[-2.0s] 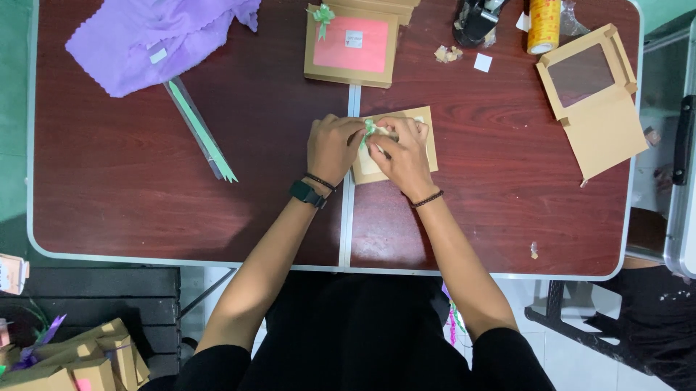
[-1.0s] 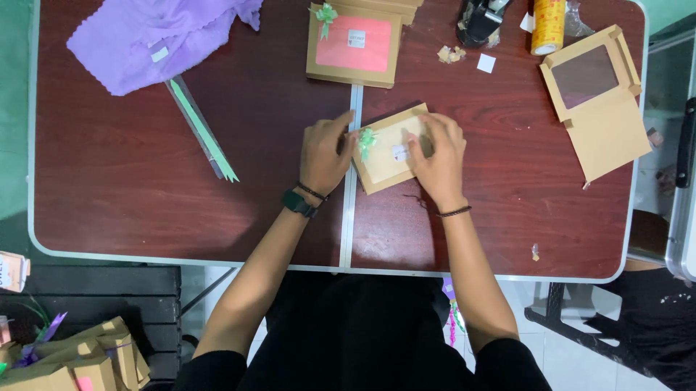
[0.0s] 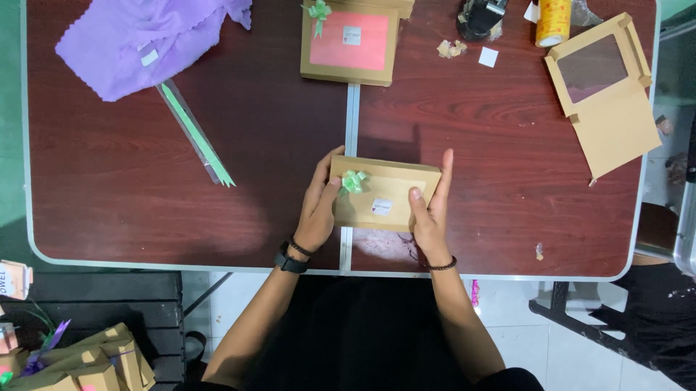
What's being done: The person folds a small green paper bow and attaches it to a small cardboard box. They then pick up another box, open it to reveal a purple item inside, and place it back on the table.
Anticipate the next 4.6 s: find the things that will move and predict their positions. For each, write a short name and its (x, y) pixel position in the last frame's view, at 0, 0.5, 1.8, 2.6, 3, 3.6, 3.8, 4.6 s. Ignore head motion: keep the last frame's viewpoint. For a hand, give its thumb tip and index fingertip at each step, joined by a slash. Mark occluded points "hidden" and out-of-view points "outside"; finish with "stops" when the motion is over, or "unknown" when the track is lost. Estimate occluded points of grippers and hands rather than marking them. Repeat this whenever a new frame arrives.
cream window box with green bow: (384, 194) (384, 206) (390, 212) (392, 215) (391, 216) (387, 218) stops
left hand: (332, 176)/(340, 148) (322, 182)/(334, 153) (342, 207)/(344, 169) (355, 210)/(348, 174) (339, 203)/(345, 174) (343, 205)/(342, 178) (347, 205)/(342, 175) (339, 200)/(337, 178)
right hand: (420, 188)/(457, 153) (427, 194)/(440, 162) (432, 211)/(429, 190) (436, 211)/(431, 191) (436, 212)/(431, 191) (430, 215)/(427, 195) stops

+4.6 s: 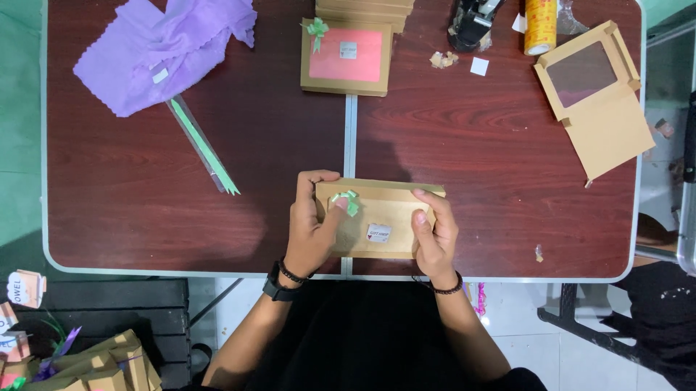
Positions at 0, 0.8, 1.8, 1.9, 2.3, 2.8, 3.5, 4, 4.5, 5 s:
cream window box with green bow: (380, 219) (378, 220) (378, 226) (380, 225) (377, 224) (380, 221) (380, 218) (382, 220) (372, 215) (359, 63)
left hand: (336, 203)/(333, 183) (337, 201)/(333, 185) (339, 207)/(330, 185) (354, 220)/(335, 181) (352, 215)/(332, 183) (358, 216)/(338, 178) (331, 206)/(334, 172) (331, 211)/(336, 175) (322, 185)/(327, 165) (302, 48)/(303, 45)
right hand: (422, 216)/(418, 198) (420, 216)/(415, 197) (419, 214)/(415, 192) (424, 213)/(421, 193) (418, 215)/(414, 196) (426, 207)/(423, 186) (425, 205)/(421, 184) (426, 206)/(422, 186) (412, 205)/(440, 163) (389, 61)/(413, 37)

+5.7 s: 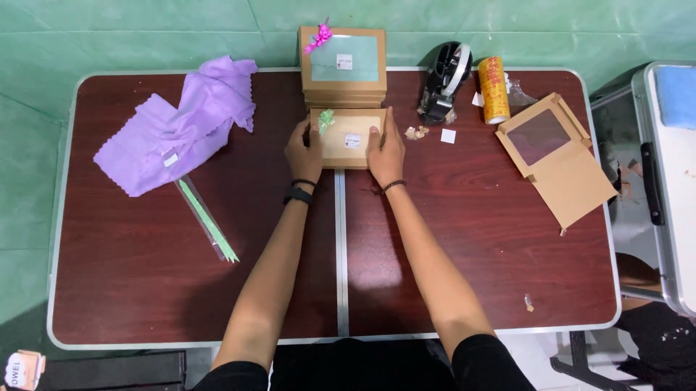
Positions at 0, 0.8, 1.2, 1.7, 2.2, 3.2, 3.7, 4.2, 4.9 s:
cream window box with green bow: (349, 137) (363, 152) stops
unfolded cardboard window box: (555, 159) (555, 159) (555, 159) (556, 183) (398, 239) (377, 270) (381, 271) (379, 265) (373, 264)
left hand: (313, 125)/(313, 118) (290, 136)/(289, 124) (321, 216)/(306, 189) (319, 224)/(305, 196) (344, 265)/(351, 247) (331, 329)/(334, 294) (330, 324)/(315, 305) (327, 326)/(327, 303) (313, 301)/(314, 286)
right hand: (375, 128)/(391, 106) (400, 142)/(404, 121) (454, 178)/(463, 154) (517, 205)/(519, 206) (420, 294)/(417, 292) (407, 322)/(422, 280) (403, 341)/(416, 291) (410, 338)/(411, 306) (418, 323)/(412, 294)

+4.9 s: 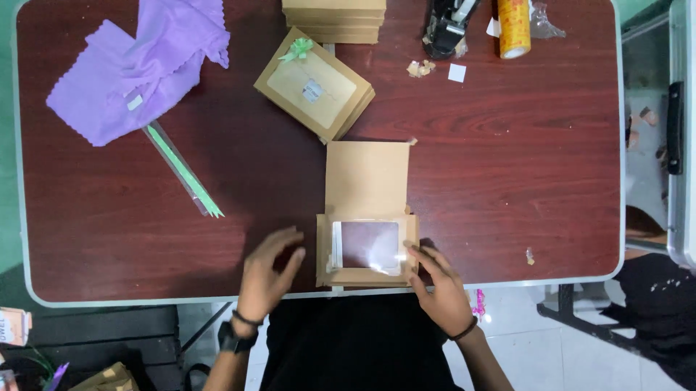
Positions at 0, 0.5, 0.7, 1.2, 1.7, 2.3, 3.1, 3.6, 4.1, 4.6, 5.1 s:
cream window box with green bow: (312, 85) (308, 80) (281, 86) (221, 45) (223, 21) outside stops
unfolded cardboard window box: (367, 215) (377, 216) (392, 215) (391, 212) (380, 197) (358, 189) (348, 191) (350, 194) (349, 196) (338, 219) (336, 220)
small piece of tape: (412, 141) (412, 141) (412, 141) (412, 141) (412, 141) (412, 141) (412, 141) (412, 141) (395, 151) (380, 160) (378, 174)
left hand: (301, 252)/(302, 238) (365, 120)/(370, 82) (336, 116)/(341, 84) (284, 55)/(278, 22) (283, 88)/(229, 56) (264, 62)/(229, 41) (361, 246)/(337, 188) (359, 218)/(330, 184) (383, 155)/(384, 111) (372, 177)/(367, 146) (377, 160)/(374, 155)
right hand: (413, 274)/(408, 245) (362, 264)/(365, 224) (371, 264)/(378, 226) (372, 260)/(378, 223) (364, 248)/(369, 210) (353, 230)/(351, 201) (341, 236)/(360, 181) (383, 154)/(386, 133) (398, 130)/(393, 124) (387, 143)/(383, 130) (386, 150)/(380, 148)

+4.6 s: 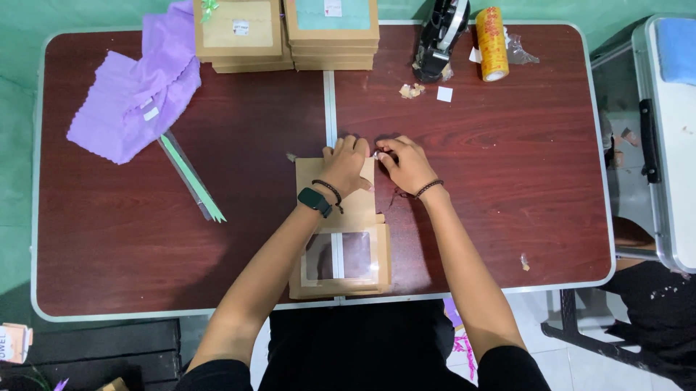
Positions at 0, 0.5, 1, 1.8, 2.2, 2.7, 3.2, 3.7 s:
unfolded cardboard window box: (338, 227) (337, 227) (334, 229) (335, 227) (334, 231) (338, 221) (337, 223) (340, 249)
small piece of tape: (376, 155) (376, 165) (374, 169) (374, 173) (400, 135) (414, 86) hidden hidden
left hand: (370, 189)/(363, 160) (374, 172)/(370, 168) (372, 171)/(367, 174) (370, 170)/(367, 176) (367, 169)/(362, 171) (371, 165)/(371, 154) (304, 177)/(290, 167) (313, 191)/(294, 169)
right hand: (383, 157)/(379, 145) (382, 162)/(376, 161) (379, 169)/(375, 166) (381, 169)/(376, 168) (411, 137)/(405, 134) (413, 94)/(416, 92) (334, 154)/(329, 142) (333, 194)/(335, 182)

